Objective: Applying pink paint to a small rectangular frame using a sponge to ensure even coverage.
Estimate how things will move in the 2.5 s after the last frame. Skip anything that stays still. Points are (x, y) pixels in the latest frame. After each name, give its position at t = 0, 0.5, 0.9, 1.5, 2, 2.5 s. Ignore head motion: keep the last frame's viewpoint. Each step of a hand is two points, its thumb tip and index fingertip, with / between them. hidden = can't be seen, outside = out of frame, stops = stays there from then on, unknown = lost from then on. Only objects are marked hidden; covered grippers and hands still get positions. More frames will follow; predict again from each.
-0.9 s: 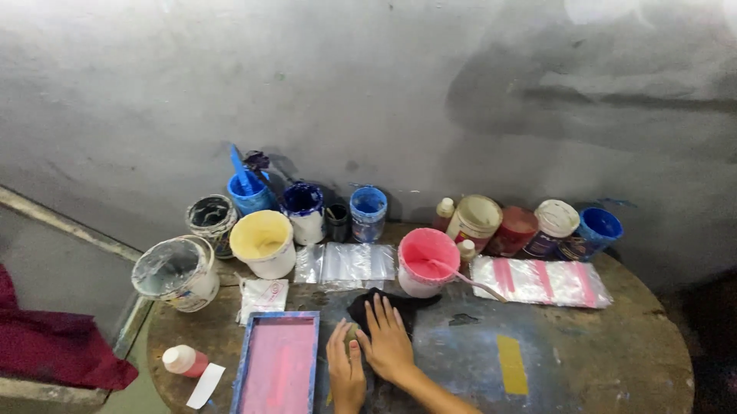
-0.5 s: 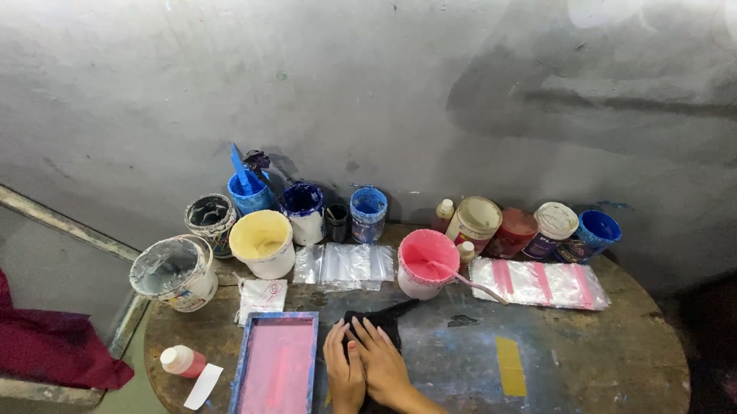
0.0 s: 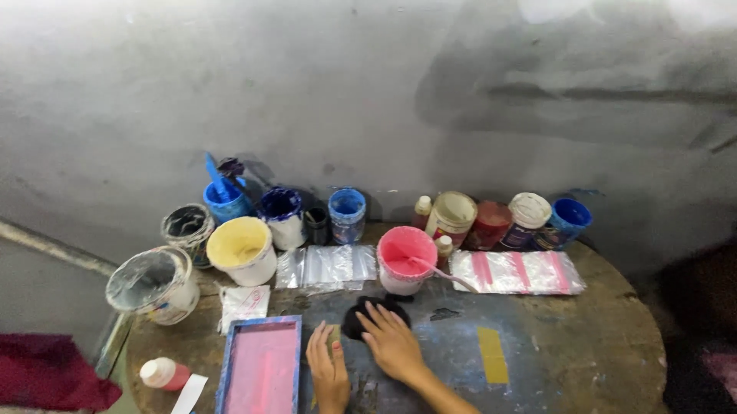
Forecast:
black cloth: (375, 316) (449, 305) (446, 300) (482, 319) (491, 319) (575, 324)
right hand: (364, 335)/(358, 312) (433, 304)/(440, 285) (430, 299)/(435, 283) (477, 331)/(471, 312) (478, 332)/(474, 312) (547, 314)/(565, 306)

